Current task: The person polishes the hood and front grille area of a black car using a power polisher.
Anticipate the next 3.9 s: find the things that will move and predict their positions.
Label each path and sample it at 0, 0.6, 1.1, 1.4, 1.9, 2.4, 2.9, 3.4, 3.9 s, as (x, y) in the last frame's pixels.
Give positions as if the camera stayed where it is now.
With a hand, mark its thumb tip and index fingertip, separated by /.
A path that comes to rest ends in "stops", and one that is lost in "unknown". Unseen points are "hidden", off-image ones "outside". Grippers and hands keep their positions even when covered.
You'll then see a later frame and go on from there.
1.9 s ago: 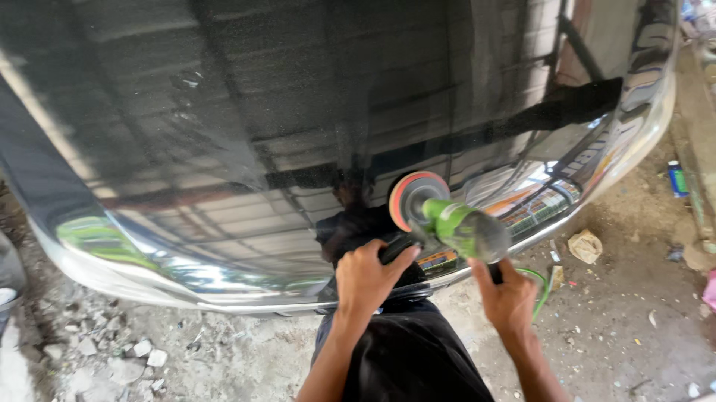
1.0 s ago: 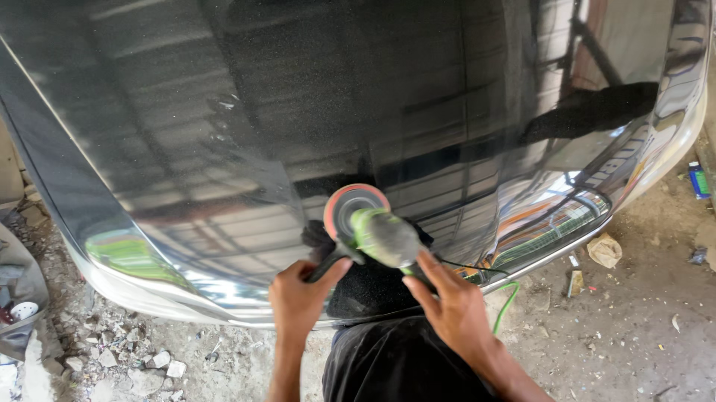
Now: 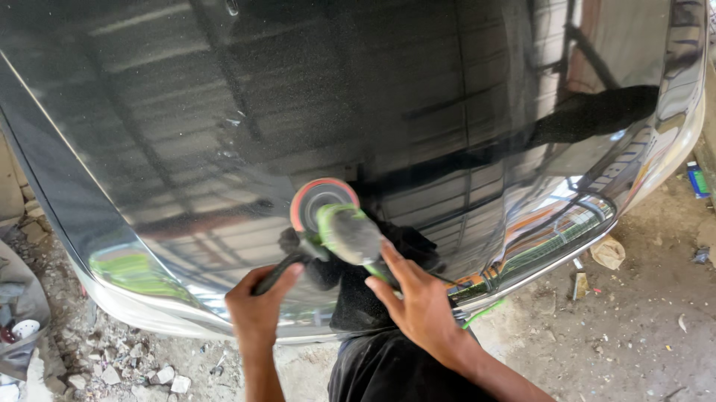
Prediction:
green power polisher: (341, 229) (515, 181) (418, 172) (315, 186) (472, 142) (531, 104) (339, 108) (519, 63) (471, 51)
left hand: (296, 270)/(281, 272) (453, 193)/(426, 193) (354, 206)/(335, 207) (257, 234)/(250, 241) (403, 174)/(376, 178) (460, 126)/(424, 130) (284, 156)/(276, 174) (450, 87)/(412, 96) (401, 88)/(369, 100)
right hand: (371, 281)/(385, 241) (531, 241)/(551, 213) (440, 228)/(457, 197) (347, 235)/(353, 197) (491, 198)/(512, 167) (536, 163)/(559, 134) (376, 157)/(384, 115) (527, 116)/(553, 84) (483, 102)/(506, 68)

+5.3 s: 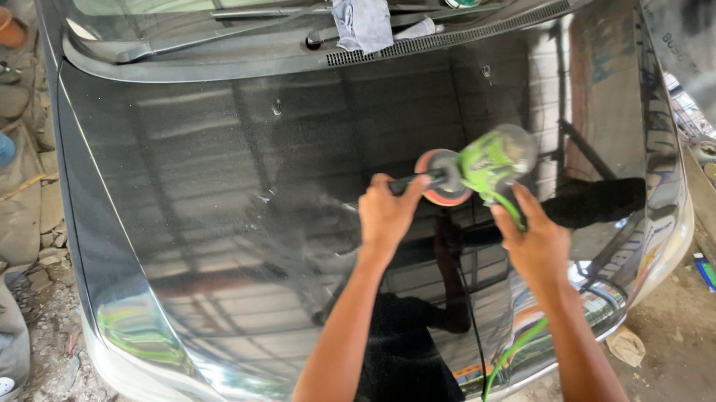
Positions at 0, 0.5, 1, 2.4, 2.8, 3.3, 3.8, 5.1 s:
green power polisher: (483, 165) (417, 153) (393, 139) (491, 122) (457, 195) (306, 277) (406, 302) (388, 364)
left hand: (428, 181)/(395, 189) (359, 184)/(331, 190) (339, 174)/(313, 183) (434, 146)/(401, 158) (401, 223)/(375, 230) (262, 331)/(257, 353) (355, 340)/(335, 349) outside
right hand: (494, 209)/(514, 183) (432, 196)/(450, 169) (416, 182)/(431, 153) (501, 163)/(521, 143) (473, 239)/(492, 213) (339, 322)/(346, 285) (431, 354)/(446, 322) outside/(423, 377)

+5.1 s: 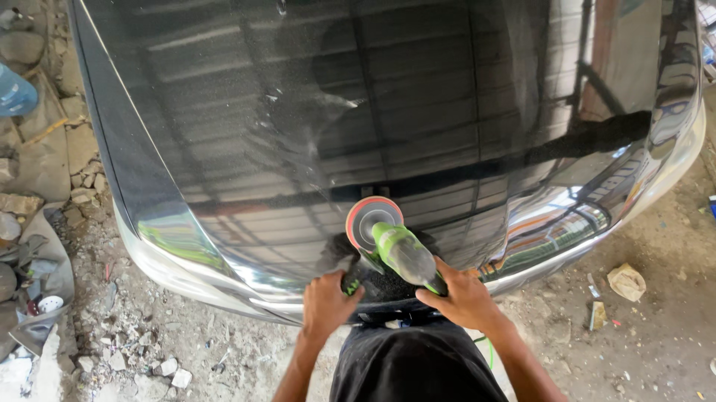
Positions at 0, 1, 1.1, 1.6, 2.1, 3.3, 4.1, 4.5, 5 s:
green power polisher: (395, 247) (447, 274) (448, 269) (453, 273) (454, 281) (453, 261) (467, 261) (462, 237) (470, 225)
left hand: (363, 287)/(349, 284) (399, 308)/(389, 303) (400, 305)/(390, 302) (405, 308)/(395, 304) (403, 316)/(394, 306) (418, 292)/(406, 286) (423, 286)/(411, 277) (416, 269)/(407, 261) (414, 257)/(406, 243)
right hand: (417, 293)/(427, 259) (516, 334)/(498, 269) (512, 334)/(486, 275) (536, 283)/(521, 258) (530, 332)/(539, 277) (537, 328)/(547, 341) (587, 377)/(606, 378) (560, 360)/(576, 353) (538, 287)/(540, 231)

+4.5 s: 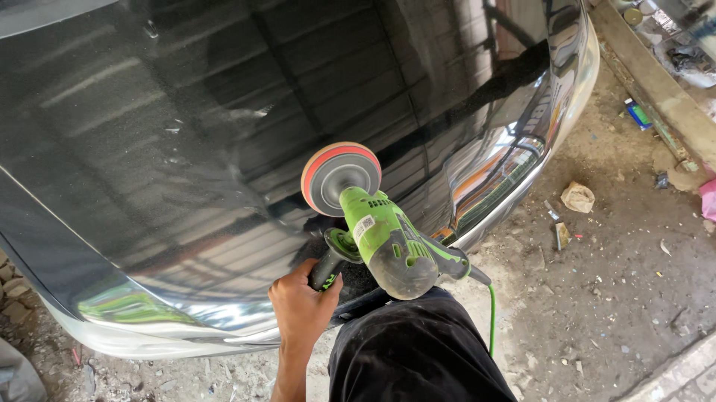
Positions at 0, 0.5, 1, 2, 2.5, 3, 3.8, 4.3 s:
green power polisher: (376, 228) (379, 214) (337, 172) (243, 83) outside outside outside outside
left hand: (337, 274)/(326, 269) (330, 263)/(318, 251) (304, 232)/(296, 229) (256, 150)/(247, 157) (199, 67)/(181, 83) outside/(132, 9) outside outside
right hand: (515, 316)/(530, 304) (463, 257)/(452, 200) (341, 199)/(359, 179) (253, 92)/(266, 63) (191, 7)/outside outside outside outside

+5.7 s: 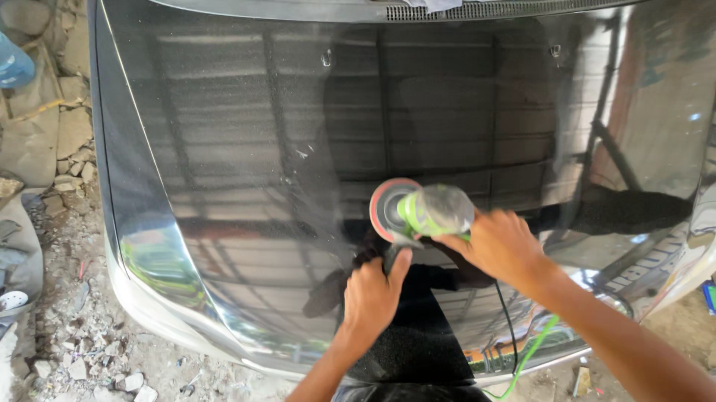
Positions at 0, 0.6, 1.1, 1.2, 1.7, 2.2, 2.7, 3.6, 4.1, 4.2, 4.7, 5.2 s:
green power polisher: (423, 212) (413, 39) outside outside outside outside outside outside outside outside (362, 40) (382, 168)
left hand: (408, 256)/(389, 278) (397, 74)/(378, 122) (446, 19)/(420, 64) (452, 19)/(424, 59) outside/(337, 47) outside/(291, 38) outside/(362, 24) (483, 6)/(447, 49) (420, 20)/(392, 64) (401, 19)/(376, 65) (351, 77)/(338, 130) (372, 210)/(364, 252)
right hand: (438, 240)/(469, 228) (422, 69)/(459, 57) (473, 21)/(501, 9) (478, 18)/(505, 11) outside outside outside (508, 12)/(541, 19) (446, 21)/(473, 13) (427, 20)/(459, 2) (378, 69)/(413, 54) (400, 196)/(423, 170)

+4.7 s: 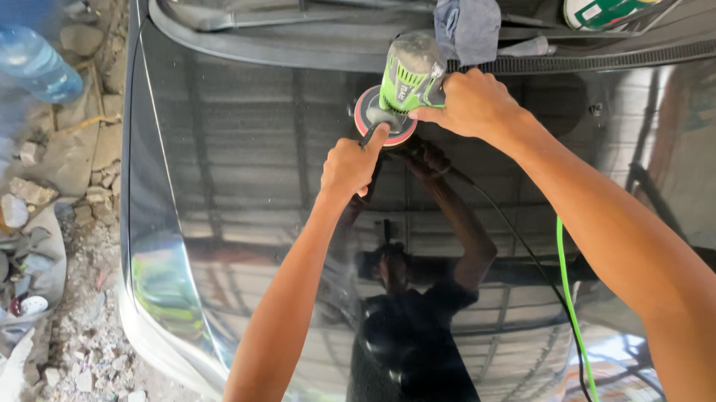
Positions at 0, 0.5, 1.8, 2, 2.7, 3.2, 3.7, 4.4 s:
green power polisher: (403, 88) (410, 220) outside outside outside outside outside outside
left hand: (388, 126)/(368, 173) (396, 263)/(383, 299) outside outside outside outside outside outside
right hand: (415, 117)/(453, 103) (426, 252)/(452, 225) outside outside outside outside outside outside

